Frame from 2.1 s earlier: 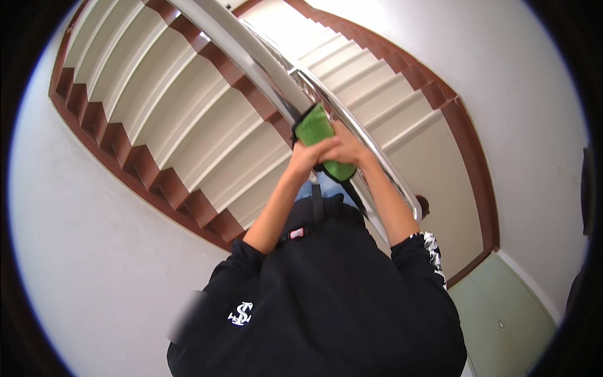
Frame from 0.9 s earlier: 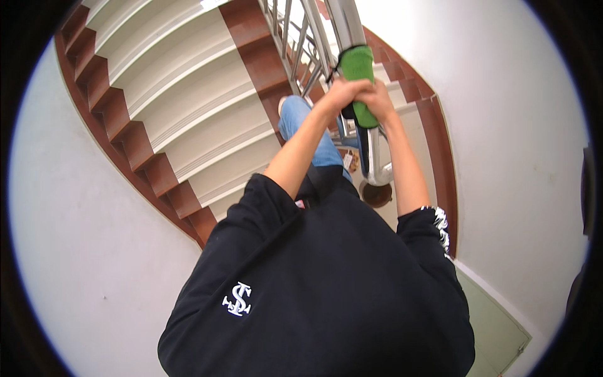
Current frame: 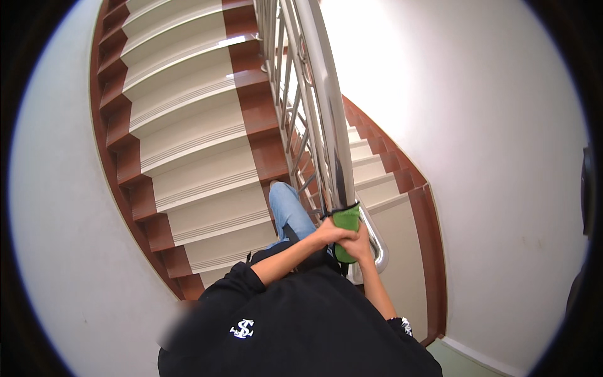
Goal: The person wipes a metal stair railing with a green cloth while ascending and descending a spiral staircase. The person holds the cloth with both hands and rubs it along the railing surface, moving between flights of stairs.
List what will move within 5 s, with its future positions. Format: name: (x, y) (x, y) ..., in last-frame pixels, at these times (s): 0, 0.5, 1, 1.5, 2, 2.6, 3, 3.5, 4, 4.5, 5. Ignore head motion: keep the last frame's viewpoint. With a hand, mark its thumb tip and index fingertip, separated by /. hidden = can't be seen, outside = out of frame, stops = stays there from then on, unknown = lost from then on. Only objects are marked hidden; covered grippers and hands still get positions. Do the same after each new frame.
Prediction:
green and dark gray cleaning cloth: (346, 229) (332, 126) (326, 115) (344, 224) (346, 232) (341, 187) (340, 219) (335, 253) (337, 264) (334, 255) (344, 244)
left hand: (357, 234)/(354, 222) (345, 127)/(343, 120) (338, 119)/(340, 118) (354, 233)/(354, 222) (356, 238)/(353, 227) (354, 195)/(351, 189) (349, 236)/(349, 222) (341, 267)/(340, 253) (342, 273)/(320, 244) (258, 326)/(259, 326) (254, 323)/(256, 325)
right hand: (335, 236)/(341, 220) (321, 140)/(329, 131) (316, 133)/(330, 123) (332, 235)/(347, 218) (337, 238)/(346, 225) (328, 202)/(344, 192) (331, 235)/(348, 227) (331, 263)/(348, 253) (334, 273)/(347, 265) (327, 267)/(343, 251) (331, 245)/(351, 239)

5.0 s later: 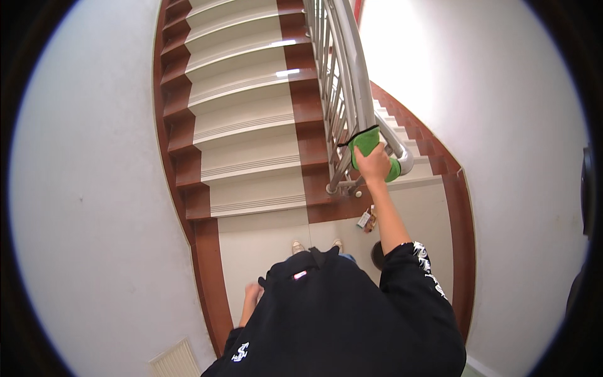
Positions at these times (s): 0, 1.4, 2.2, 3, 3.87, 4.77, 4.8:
green and dark gray cleaning cloth: (369, 149) (359, 102) (382, 161) (390, 170) (380, 164) (390, 172) (390, 171)
left hand: (259, 280)/(261, 284) (368, 96)/(372, 94) (373, 169)/(381, 157) (381, 187)/(379, 175) (367, 180)/(369, 171) (372, 188)/(377, 176) (373, 188)/(377, 178)
right hand: (356, 147)/(376, 146) (349, 111)/(364, 102) (374, 177)/(381, 165) (386, 176)/(389, 167) (377, 176)/(377, 165) (381, 179)/(387, 169) (380, 179)/(386, 169)

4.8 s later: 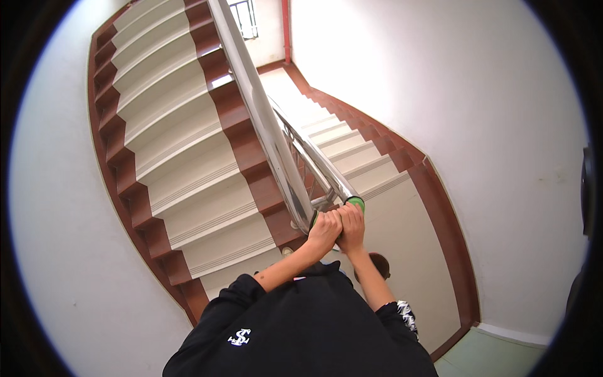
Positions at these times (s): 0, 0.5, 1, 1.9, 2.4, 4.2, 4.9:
green and dark gray cleaning cloth: (345, 209) (350, 208) (331, 208) (327, 191) (334, 169) (246, 196) (222, 188)
left hand: (331, 231)/(332, 220) (343, 235)/(330, 222) (330, 218)/(326, 204) (285, 333)/(289, 332) (262, 328)/(266, 326) (134, 221)/(136, 223) (112, 242)/(115, 248)
right hand: (336, 221)/(339, 210) (349, 230)/(345, 216) (332, 214)/(329, 204) (327, 199)/(333, 182) (329, 170)/(339, 163) (242, 180)/(254, 188) (213, 177)/(229, 180)

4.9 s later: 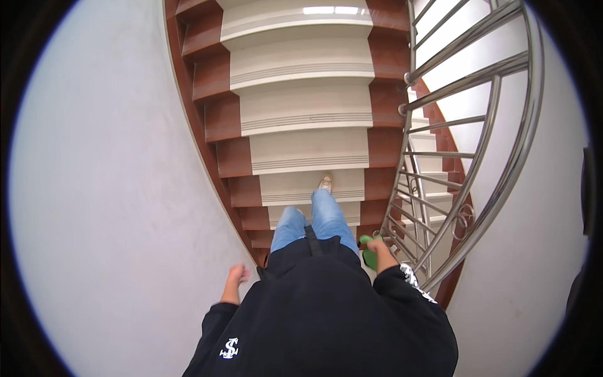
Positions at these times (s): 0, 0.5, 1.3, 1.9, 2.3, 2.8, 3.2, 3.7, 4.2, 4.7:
green and dark gray cleaning cloth: (369, 251) (308, 97) (385, 196) outside (398, 139) outside hidden hidden hidden hidden
left hand: (245, 263)/(247, 267) (248, 239)/(253, 241) (270, 80)/(271, 87) (207, 38)/(209, 42) (199, 112)/(197, 119) outside unknown
right hand: (365, 240)/(372, 240) (307, 102)/(310, 108) (390, 178)/(385, 188) outside (392, 145)/(396, 148) outside unknown

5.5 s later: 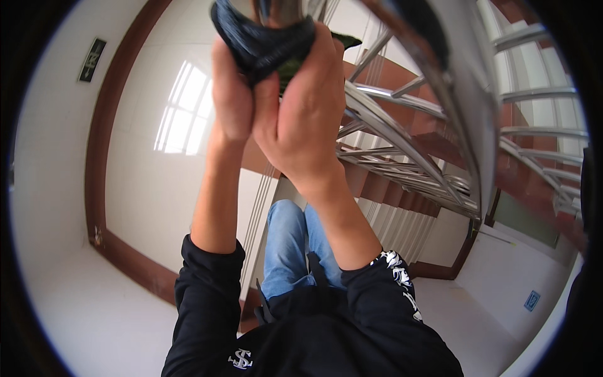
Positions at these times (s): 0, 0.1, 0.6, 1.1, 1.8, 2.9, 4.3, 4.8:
green and dark gray cleaning cloth: (271, 45) (281, 41) (299, 21) (291, 26) (414, 150) (422, 136) (463, 161) (458, 203)
left hand: (219, 35)/(266, 13) (227, 27)/(265, 2) (256, 1)/outside (256, 28)/(269, 24) (390, 142)/(416, 120) (384, 58)/(336, 60) (376, 39)/(331, 30) (373, 44)/(327, 43)
right hand: (264, 65)/(318, 18) (268, 60)/(327, 13) (278, 43)/(330, 6) (277, 52)/(330, 14) (420, 153)/(438, 138) (412, 122)/(424, 127) (468, 152)/(472, 151) (465, 198)/(466, 192)

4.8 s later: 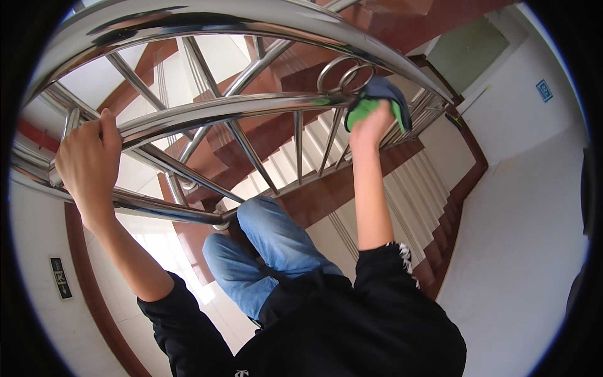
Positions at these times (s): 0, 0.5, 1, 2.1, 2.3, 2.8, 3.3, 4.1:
green and dark gray cleaning cloth: (379, 102) (345, 82) (352, 80) (337, 78) (341, 75) (358, 82) (362, 86) (370, 80)
left hand: (100, 112)/(99, 143) (98, 113)/(96, 141) (97, 112)/(95, 139) (150, 95)/(145, 98) (322, 84)/(310, 61) (362, 64)/(337, 58) (368, 72)/(352, 58) (362, 53)/(342, 54)
right hand: (377, 90)/(370, 84) (334, 63)/(342, 59) (352, 64)/(349, 55) (331, 58)/(326, 56) (328, 61)/(335, 54) (330, 69)/(339, 63) (343, 76)/(347, 74) (354, 72)/(357, 66)

